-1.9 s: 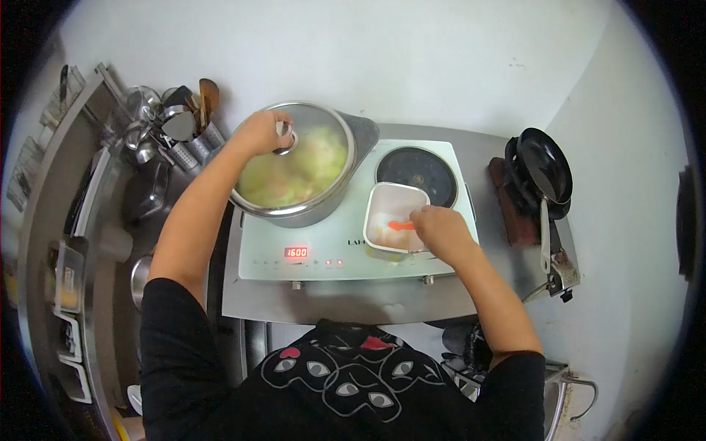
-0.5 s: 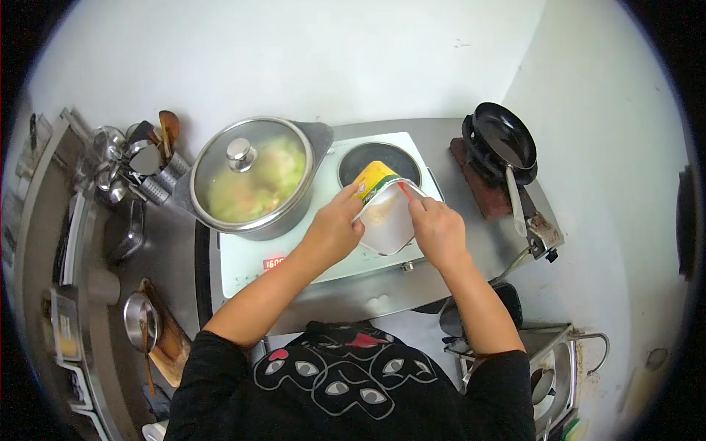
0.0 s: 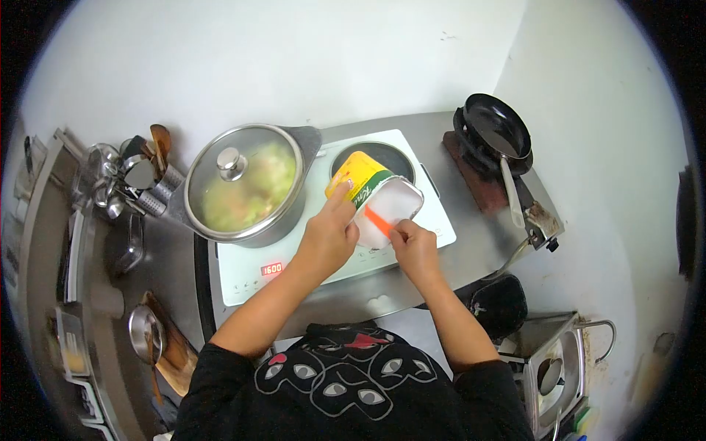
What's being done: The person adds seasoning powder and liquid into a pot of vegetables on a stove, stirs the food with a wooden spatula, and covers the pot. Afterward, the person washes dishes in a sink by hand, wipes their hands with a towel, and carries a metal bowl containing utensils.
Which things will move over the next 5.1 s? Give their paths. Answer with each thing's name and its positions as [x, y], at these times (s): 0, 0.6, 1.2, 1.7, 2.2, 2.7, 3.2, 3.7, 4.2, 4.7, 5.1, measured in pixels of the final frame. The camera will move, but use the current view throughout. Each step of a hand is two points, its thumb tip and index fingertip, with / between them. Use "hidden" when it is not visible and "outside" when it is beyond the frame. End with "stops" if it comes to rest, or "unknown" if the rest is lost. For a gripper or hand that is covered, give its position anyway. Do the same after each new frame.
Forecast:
glass pot lid: [244, 182] [244, 182] [244, 182] [238, 176] [147, 167] [144, 190] [163, 178] [213, 175] [246, 182] [246, 184] [238, 178]
yellow seasoning tub with white interior: [375, 198] [379, 215] [369, 227] stops
orange plastic spoon: [378, 222] [379, 227] [395, 224] [381, 194] [251, 162] [263, 129] [236, 149] [306, 161] [401, 179] [458, 202] [394, 218]
left hand: [349, 222]/[348, 215] [354, 231]/[352, 224] [325, 220]/[317, 216] [230, 153]/[224, 143] [123, 142]/[121, 140] [117, 168]/[115, 165] [137, 155]/[135, 150] [204, 156]/[189, 148] [246, 170]/[236, 154] [245, 160]/[237, 140] [339, 256]/[340, 234]
right hand: [395, 232]/[396, 234] [393, 230]/[392, 233] [422, 234]/[422, 239] [414, 205]/[413, 212] [272, 155]/[276, 159] [281, 124]/[286, 123] [268, 165]/[264, 161] [332, 172]/[333, 172] [430, 194]/[430, 200] [476, 221]/[474, 225] [426, 221]/[429, 225]

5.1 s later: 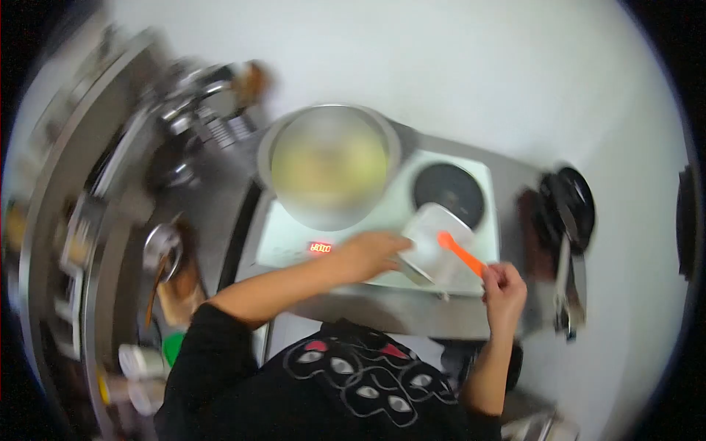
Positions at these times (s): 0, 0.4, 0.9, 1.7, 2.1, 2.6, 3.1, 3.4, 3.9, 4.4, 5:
yellow seasoning tub with white interior: [435, 247] [376, 274] [134, 365] [165, 402] [167, 405] [171, 401] [169, 401] [169, 401] [172, 400] [51, 329] [17, 194]
orange plastic spoon: [462, 254] [382, 280] [127, 344] [170, 405] [173, 406] hidden hidden hidden hidden hidden hidden
green square tub lid: [173, 348] [173, 348] [173, 354] [174, 361] [154, 381] [166, 400] [163, 400] [163, 400] [163, 399] [44, 327] hidden
left hand: [398, 267]/[407, 247] [338, 303]/[334, 293] [145, 399]/[139, 398] [173, 420]/[170, 421] [174, 416]/[173, 416] [173, 414]/[172, 415] [178, 410]/[161, 415] [193, 405]/[164, 412] [188, 402]/[162, 412] unknown
right hand: [489, 269]/[490, 273] [440, 258]/[437, 255] [307, 298]/[307, 295] [193, 370]/[189, 368] [157, 372]/[153, 366] [168, 390]/[163, 380] [162, 384]/[156, 378] [158, 382]/[151, 377] [157, 384]/[153, 378] [67, 335]/[37, 300] unknown

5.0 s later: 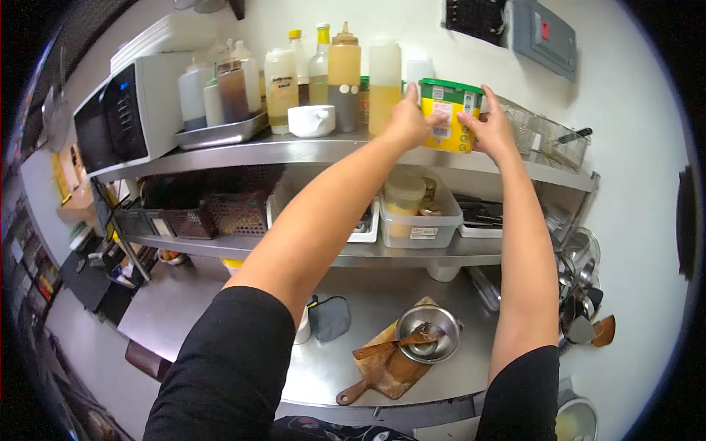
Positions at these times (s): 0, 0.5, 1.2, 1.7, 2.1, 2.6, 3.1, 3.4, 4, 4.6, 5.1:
yellow seasoning tub with white interior: [449, 118] [429, 116] hidden hidden hidden hidden hidden hidden hidden hidden hidden
green square tub lid: [451, 86] [431, 89] hidden hidden hidden hidden hidden hidden hidden hidden hidden
left hand: [446, 121]/[408, 84] [343, 298]/[351, 250] outside [84, 409]/[80, 404] [76, 399]/[75, 400] [48, 335]/[46, 331] [40, 321]/[39, 321] [37, 328]/[37, 329] [32, 288]/[32, 287] [31, 293]/[31, 294] [30, 278]/[31, 277]
right hand: [460, 115]/[483, 90] [461, 135]/[485, 115] [175, 310]/[171, 294] [124, 283]/[122, 278] [61, 308]/[60, 306] [74, 302]/[72, 300] [60, 279]/[58, 274] [45, 282]/[43, 279] [77, 271]/[77, 268] [53, 269]/[55, 271] [43, 268]/[45, 269]

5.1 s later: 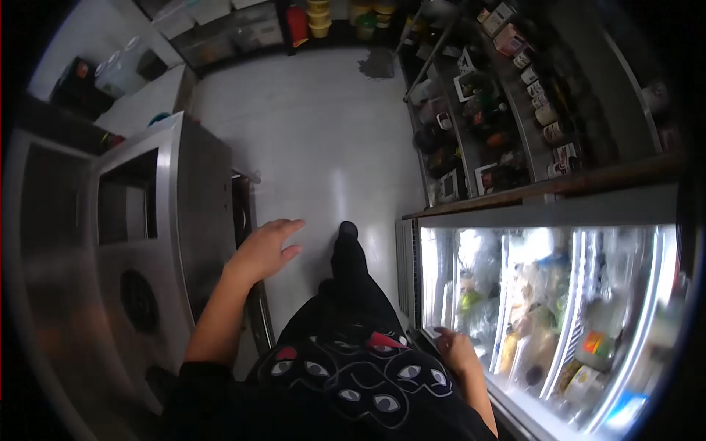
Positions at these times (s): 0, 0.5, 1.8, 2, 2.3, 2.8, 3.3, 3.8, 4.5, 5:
large plastic sauce jug: [430, 112] [430, 112] [430, 112] [430, 112] [430, 112] [430, 112] [437, 115] [441, 138] [421, 128] [420, 34]
white jug cap: hidden hidden hidden [449, 101] [449, 101] [449, 101] [453, 109] [463, 135] [426, 120] outside
left hand: [297, 248]/[301, 223] [271, 166]/[270, 153] [331, 96]/[325, 94] [330, 99]/[325, 96] [331, 97]/[327, 96] [332, 97]/[325, 98] [329, 97]/[324, 98] [330, 96]/[326, 96] [326, 93]/[324, 93] [408, 17]/[433, 20]
right hand: [440, 339]/[439, 331] [408, 162]/[405, 156] [432, 104]/[432, 105] [440, 102]/[438, 104] [438, 111]/[438, 116] [427, 139]/[428, 138] [439, 114]/[441, 119] [449, 149]/[451, 144] [422, 131]/[422, 132] [422, 26]/[422, 27]

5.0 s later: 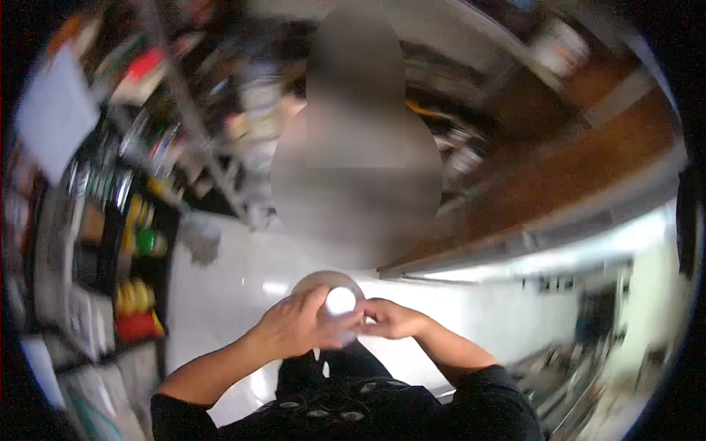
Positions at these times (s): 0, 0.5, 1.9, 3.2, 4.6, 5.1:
large plastic sauce jug: [328, 305] [544, 376] [601, 347] [622, 307] [632, 309] [635, 306]
white jug cap: [341, 300] [572, 375] [612, 338] [628, 289] [629, 278] hidden
left hand: [335, 340]/[350, 310] [536, 389]/[547, 371] [599, 342]/[600, 337] [626, 289]/[626, 287] [628, 276]/[627, 277] [632, 289]/[633, 288]
right hand: [356, 326]/[343, 318] [535, 381]/[539, 370] [595, 347]/[600, 342] [619, 306]/[621, 303] [634, 311]/[635, 310] [635, 308]/[635, 306]

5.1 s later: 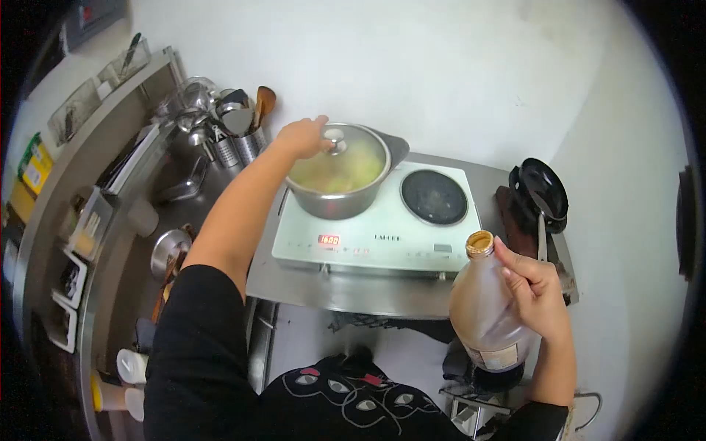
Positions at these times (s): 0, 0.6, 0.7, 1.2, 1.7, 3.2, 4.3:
glass pot lid: [336, 158] [324, 99] [307, 87] [254, 109] [249, 117] [248, 126] [251, 126]
large plastic sauce jug: [492, 306] [431, 158] [418, 154] [392, 144] [395, 149] [387, 151] [391, 155]
left hand: [331, 145]/[326, 123] [308, 77]/[311, 67] [289, 67]/[291, 57] [242, 90]/[243, 80] [239, 99]/[240, 88] [239, 107]/[241, 94] [242, 106]/[245, 93]
right hand: [508, 269]/[499, 243] [419, 118]/[408, 111] [400, 116]/[389, 111] [365, 120]/[355, 121] [366, 126]/[355, 128] [358, 128]/[346, 129] [359, 131]/[347, 133]

